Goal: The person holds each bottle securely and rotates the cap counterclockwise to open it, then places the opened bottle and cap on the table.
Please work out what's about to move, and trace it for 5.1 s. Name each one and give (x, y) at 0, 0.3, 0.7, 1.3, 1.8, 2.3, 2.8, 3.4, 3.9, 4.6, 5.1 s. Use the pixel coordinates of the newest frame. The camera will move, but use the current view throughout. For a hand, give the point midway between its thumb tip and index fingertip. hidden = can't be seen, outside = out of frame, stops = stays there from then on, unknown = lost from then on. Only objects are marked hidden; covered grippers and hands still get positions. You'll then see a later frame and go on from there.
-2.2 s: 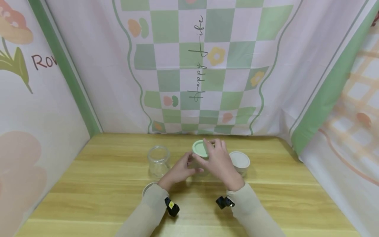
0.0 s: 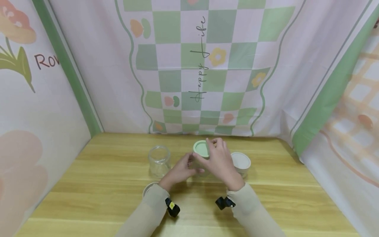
green jar lid: (204, 149) (204, 148) (204, 149) (204, 149) (204, 148) (204, 148) (204, 148) (205, 146) (206, 145) (208, 153) (212, 162)
right hand: (208, 147) (208, 147) (208, 147) (210, 148) (207, 146) (207, 146) (207, 146) (207, 144) (209, 142) (212, 151) (216, 162)

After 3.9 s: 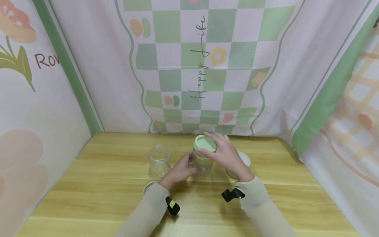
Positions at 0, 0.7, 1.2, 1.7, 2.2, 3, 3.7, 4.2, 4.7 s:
green jar lid: (205, 144) (208, 152) (212, 161) (212, 176) (207, 190) (203, 194) stops
left hand: (208, 159) (208, 159) (208, 159) (208, 160) (208, 160) (208, 160) (208, 160) (205, 154) (208, 149)
right hand: (208, 141) (212, 151) (216, 161) (219, 176) (214, 190) (210, 194) (211, 195) (219, 179) (229, 168)

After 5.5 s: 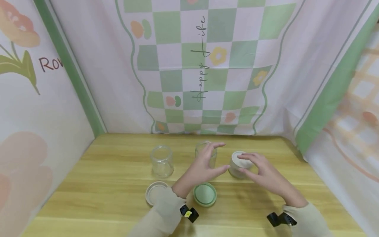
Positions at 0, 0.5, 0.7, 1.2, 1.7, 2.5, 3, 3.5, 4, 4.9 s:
left hand: (235, 155) (247, 166) (246, 168) (243, 168) (246, 167) stops
right hand: (246, 163) (250, 160) (249, 160) (247, 156) (247, 155) (245, 155) (244, 157) (244, 160) (244, 161) (246, 154)

